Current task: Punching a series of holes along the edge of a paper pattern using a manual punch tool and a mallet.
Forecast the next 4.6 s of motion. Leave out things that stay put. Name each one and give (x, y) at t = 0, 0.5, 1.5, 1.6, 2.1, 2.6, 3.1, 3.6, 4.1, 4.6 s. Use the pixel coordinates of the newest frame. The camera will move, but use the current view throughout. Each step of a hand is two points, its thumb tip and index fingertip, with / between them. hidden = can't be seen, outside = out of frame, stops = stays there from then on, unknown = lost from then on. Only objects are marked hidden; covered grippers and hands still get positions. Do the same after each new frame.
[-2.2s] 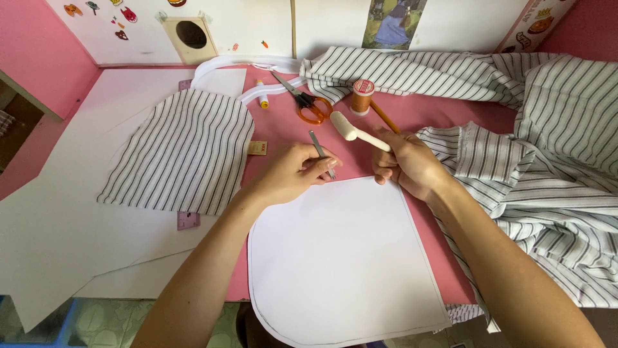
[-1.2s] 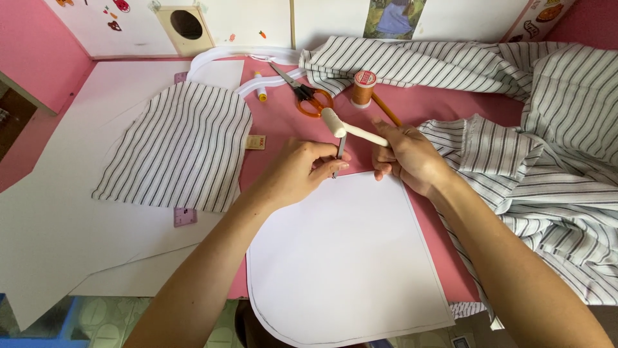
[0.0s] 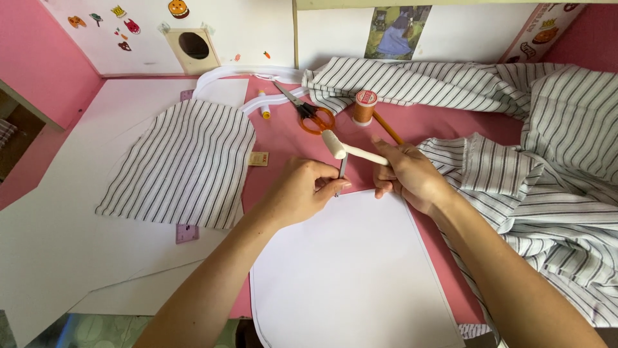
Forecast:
small white mallet: (350, 150) (366, 134) (356, 154) (352, 152) (363, 143) (361, 145) (362, 143) (458, 87) (383, 147) (338, 164)
left hand: (340, 184)/(336, 190) (342, 189)/(331, 201) (339, 184)/(332, 195) (338, 178)/(334, 189) (338, 185)/(337, 192) (339, 185)/(336, 193) (335, 185)/(331, 196) (338, 188)/(330, 200) (336, 190)/(328, 202) (333, 184)/(327, 192)
right hand: (371, 142)/(386, 173) (385, 134)/(405, 167) (371, 141)/(392, 175) (369, 141)/(390, 174) (376, 136)/(395, 169) (374, 138)/(395, 170) (375, 138)/(396, 171) (424, 110)/(447, 151) (401, 133)/(420, 162) (369, 149)/(382, 183)

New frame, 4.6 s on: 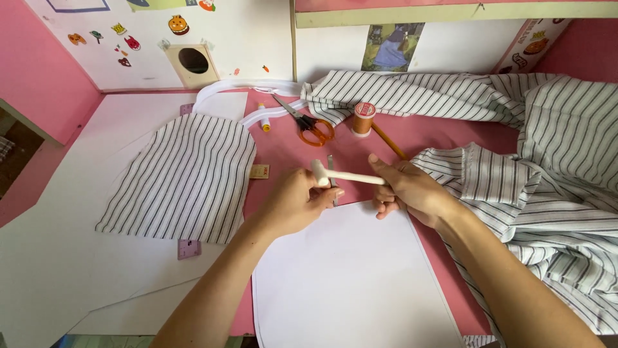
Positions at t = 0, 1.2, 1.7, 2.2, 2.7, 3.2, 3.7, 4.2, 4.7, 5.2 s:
small white mallet: (339, 175) (359, 149) (357, 151) (356, 150) (454, 106) (422, 136) (394, 152) (390, 135) (354, 149) (351, 151)
slim metal punch tool: (333, 181) (339, 184) (338, 184) (342, 190) (344, 192) (343, 191) (343, 192) (340, 188) (336, 178) (338, 177)
left hand: (335, 195)/(329, 203) (336, 198)/(335, 205) (336, 197)/(331, 207) (337, 202)/(333, 211) (339, 205)/(328, 218) (336, 205)/(324, 219) (337, 206)/(333, 216) (338, 203)/(337, 210) (343, 192)/(341, 200) (338, 193)/(337, 200)
right hand: (369, 160)/(383, 194) (380, 147)/(399, 183) (377, 145)/(395, 181) (377, 145)/(396, 180) (427, 120)/(447, 167) (409, 146)/(434, 174) (404, 144)/(422, 171) (399, 141)/(414, 179) (381, 139)/(395, 181) (378, 138)/(392, 179)

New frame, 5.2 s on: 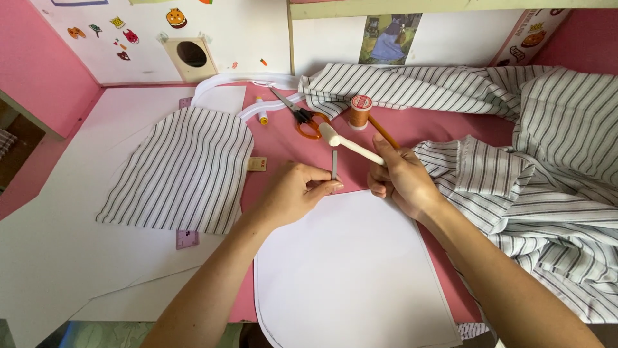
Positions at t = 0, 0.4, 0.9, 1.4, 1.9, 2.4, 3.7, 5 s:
small white mallet: (346, 143) (345, 143) (344, 144) (344, 143) (344, 143) (344, 143) (422, 132) (350, 148)
slim metal punch tool: (334, 169) (337, 172) (336, 171) (342, 174) (340, 170) (338, 170) (343, 180) (329, 163)
right hand: (373, 131)/(386, 171) (372, 132)/(384, 170) (371, 131)/(382, 172) (370, 133)/(384, 171) (370, 132)/(383, 173) (369, 130)/(384, 172) (408, 138)/(434, 165) (376, 139)/(388, 168)

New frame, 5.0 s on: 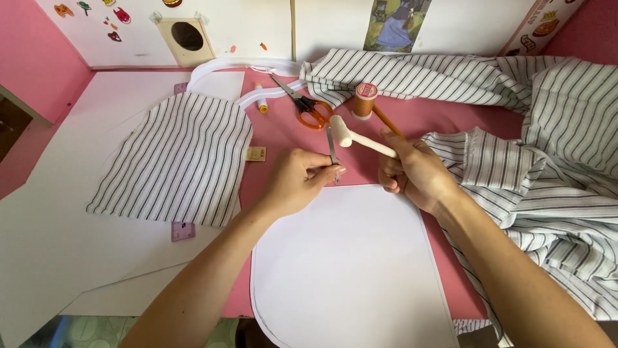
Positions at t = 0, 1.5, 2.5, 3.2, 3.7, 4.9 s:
small white mallet: (355, 137) (352, 138) (369, 148) (377, 120) (352, 133) (350, 135)
slim metal punch tool: (332, 154) (345, 161) (346, 168) (341, 160) (327, 145) (340, 164)
left hand: (339, 169)/(342, 173) (343, 178)/(338, 188) (341, 182)/(341, 185) (338, 175)/(331, 190) (334, 162)/(338, 166) (344, 177)/(334, 194)
right hand: (383, 129)/(395, 160) (381, 130)/(387, 157) (395, 127)/(430, 158) (385, 126)/(404, 159) (378, 123)/(393, 160) (378, 126)/(390, 162)

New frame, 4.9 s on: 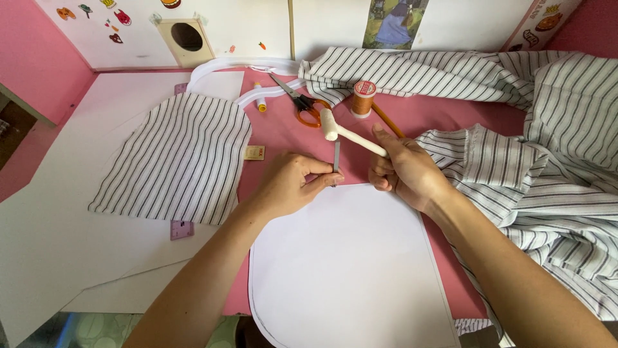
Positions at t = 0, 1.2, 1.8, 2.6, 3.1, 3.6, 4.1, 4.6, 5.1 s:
small white mallet: (346, 133) (345, 134) (344, 134) (354, 135) (375, 146) (402, 134) (414, 129) (413, 105) (353, 135)
right hand: (374, 124)/(387, 160) (372, 125)/(385, 160) (373, 125)/(386, 159) (385, 124)/(399, 157) (411, 125)/(442, 157) (419, 123)/(440, 150) (425, 131)/(443, 152) (399, 121)/(417, 161) (380, 126)/(395, 165)

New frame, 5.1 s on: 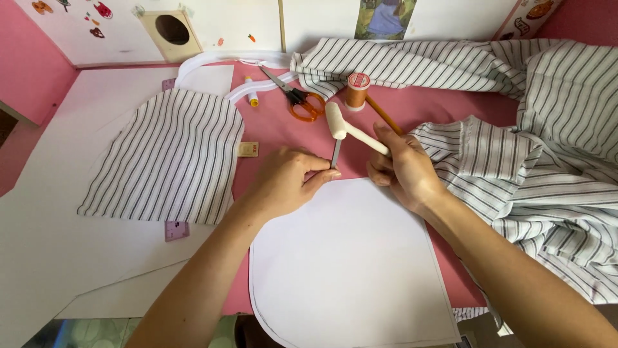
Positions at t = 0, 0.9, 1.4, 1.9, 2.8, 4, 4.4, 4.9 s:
small white mallet: (350, 130) (358, 119) (357, 119) (378, 137) (357, 134) (352, 135) (351, 136) (384, 115)
left hand: (331, 174)/(317, 187) (332, 177)/(330, 182) (332, 178)/(332, 181) (332, 180)/(335, 178) (329, 171)/(329, 179) (329, 174)/(332, 176) stops
right hand: (376, 120)/(392, 160) (379, 121)/(394, 159) (377, 119)/(395, 158) (398, 116)/(425, 147) (377, 119)/(391, 167) (374, 119)/(391, 168) (373, 119)/(390, 169) (391, 118)/(412, 160)

